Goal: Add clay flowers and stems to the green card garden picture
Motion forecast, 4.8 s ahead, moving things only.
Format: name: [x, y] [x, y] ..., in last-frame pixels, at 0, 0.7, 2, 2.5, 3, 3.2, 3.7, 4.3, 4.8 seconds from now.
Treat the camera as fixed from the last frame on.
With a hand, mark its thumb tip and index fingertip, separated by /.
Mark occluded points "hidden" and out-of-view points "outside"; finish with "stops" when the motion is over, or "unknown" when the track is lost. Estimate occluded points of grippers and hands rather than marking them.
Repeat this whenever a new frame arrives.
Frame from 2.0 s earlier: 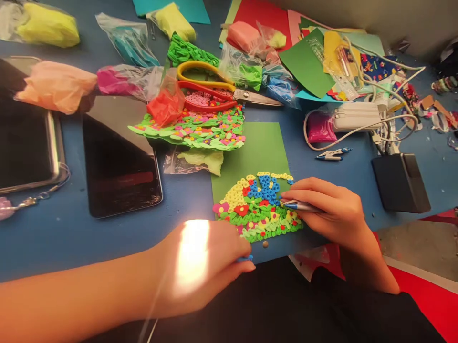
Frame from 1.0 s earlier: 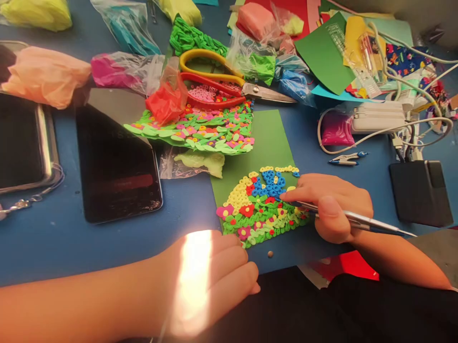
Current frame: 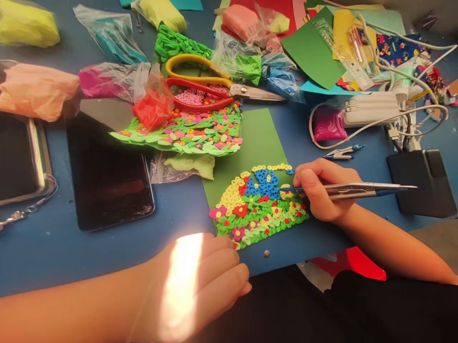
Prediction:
silver and blue drawing compass: [347, 191] [349, 193] [384, 187] [276, 321] [357, 229] [344, 176] [340, 178] [318, 182] [319, 180]
left hand: [241, 280]/[238, 288] [243, 272]/[244, 274] [226, 245]/[249, 236] [259, 277]/[257, 275] [236, 261]/[250, 264] [237, 276]/[254, 269] [222, 257]/[244, 243] [222, 261]/[244, 238] [222, 259]/[242, 238]
right hand: [299, 171]/[298, 189] [298, 173]/[297, 191] [338, 173]/[311, 190] [263, 285]/[255, 264] [322, 210]/[309, 226] [316, 170]/[308, 168] [310, 178]/[309, 187] [301, 186]/[299, 186] [296, 187]/[293, 185]

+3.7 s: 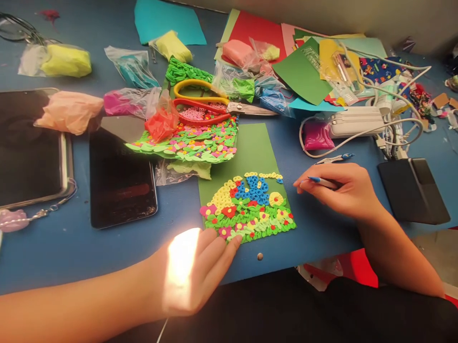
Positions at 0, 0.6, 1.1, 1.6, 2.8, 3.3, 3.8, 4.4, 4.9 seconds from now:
silver and blue drawing compass: [322, 182] [304, 185] [303, 183] [303, 190] [310, 196] [365, 186] [339, 193] [343, 187] [332, 184]
right hand: [296, 182]/[296, 191] [290, 190]/[288, 190] [285, 191]/[282, 189] [282, 185]/[277, 185] [290, 193]/[286, 200] [318, 173]/[307, 153] [319, 183]/[297, 196] [324, 176]/[308, 194] unknown

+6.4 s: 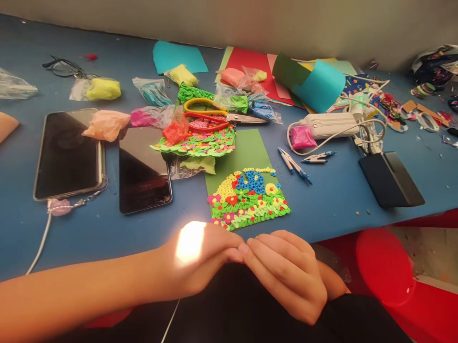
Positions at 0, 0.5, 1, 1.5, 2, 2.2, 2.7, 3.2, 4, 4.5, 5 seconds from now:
small strip of blue clay: [234, 230] [235, 232] [235, 234] [236, 230] [246, 232] [240, 228] [236, 211] [240, 216] [247, 223] [246, 219] [239, 212]
left hand: [234, 247]/[236, 261] [234, 236]/[245, 237] [234, 231]/[238, 238] [234, 227]/[236, 239] [241, 231]/[240, 247] [233, 225]/[244, 231] [222, 212]/[243, 204] [230, 216]/[241, 215] [238, 216]/[246, 218] [232, 219]/[249, 217] [231, 206]/[241, 213]
right hand: [252, 264]/[242, 254] [302, 189]/[289, 189] [267, 169]/[261, 171] [266, 179]/[259, 173] [267, 239]/[254, 239] [286, 176]/[271, 176] [269, 173]/[272, 178] [263, 174]/[269, 180] [258, 229]/[247, 226] [269, 197]/[274, 212] [268, 176]/[259, 176]

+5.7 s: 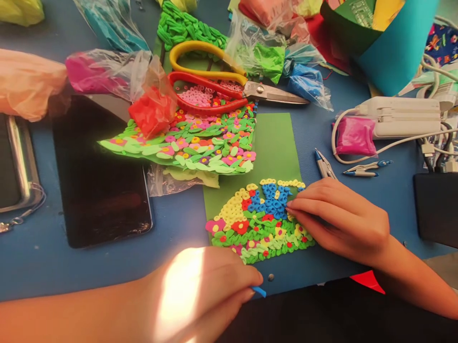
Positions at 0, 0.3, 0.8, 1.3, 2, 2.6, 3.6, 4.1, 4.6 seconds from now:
small strip of blue clay: [259, 291] [259, 291] [257, 294] [255, 286] [252, 283] [253, 286] [263, 296] [257, 290] [258, 297]
left hand: [238, 284]/[262, 284] [241, 284]/[263, 285] [261, 307]/[269, 314] [245, 286]/[254, 297] [240, 281]/[254, 288] [243, 285]/[254, 291] [249, 295]/[262, 305] [238, 282]/[263, 293] [241, 289]/[263, 300]
right hand: [294, 209]/[287, 211] [295, 222]/[292, 216] [277, 311]/[265, 293] [325, 226]/[311, 227] [321, 200]/[314, 203] [297, 203]/[294, 209] [297, 311]/[286, 295] [317, 207]/[302, 203] [306, 210]/[301, 216]

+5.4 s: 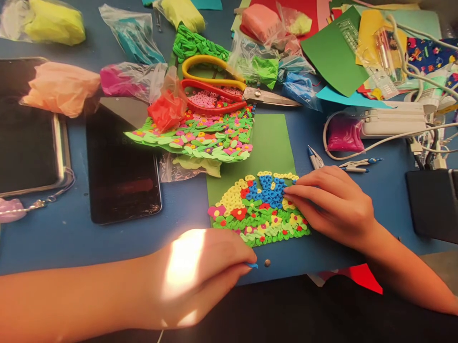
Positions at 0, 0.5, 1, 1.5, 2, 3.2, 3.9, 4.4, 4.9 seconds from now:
small strip of blue clay: [252, 266] [255, 275] [258, 287] [307, 259] hidden [304, 259] [299, 256] [296, 254] hidden
left hand: [235, 259]/[258, 266] [255, 269]/[265, 285] [247, 279]/[254, 290] [297, 258]/[307, 256] [291, 281]/[289, 270] [299, 249]/[293, 269] [301, 263]/[299, 270] [305, 256]/[293, 262] [308, 270]/[298, 280]
right hand: [291, 192]/[287, 195] [282, 284]/[267, 271] [319, 225]/[322, 238] [310, 192]/[310, 193] [293, 184]/[290, 184] unknown

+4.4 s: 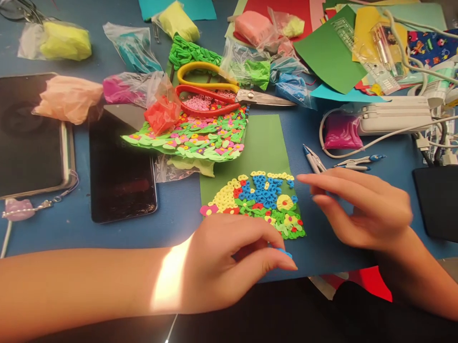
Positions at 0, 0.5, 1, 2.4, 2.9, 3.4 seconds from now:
left hand: [292, 256]/[281, 262] [299, 270]/[287, 280] [284, 256]/[299, 266] [279, 276]/[304, 272] [302, 339]/[306, 287] [272, 273]/[282, 238]
right hand: [308, 193]/[296, 191] [312, 275]/[280, 260] unknown

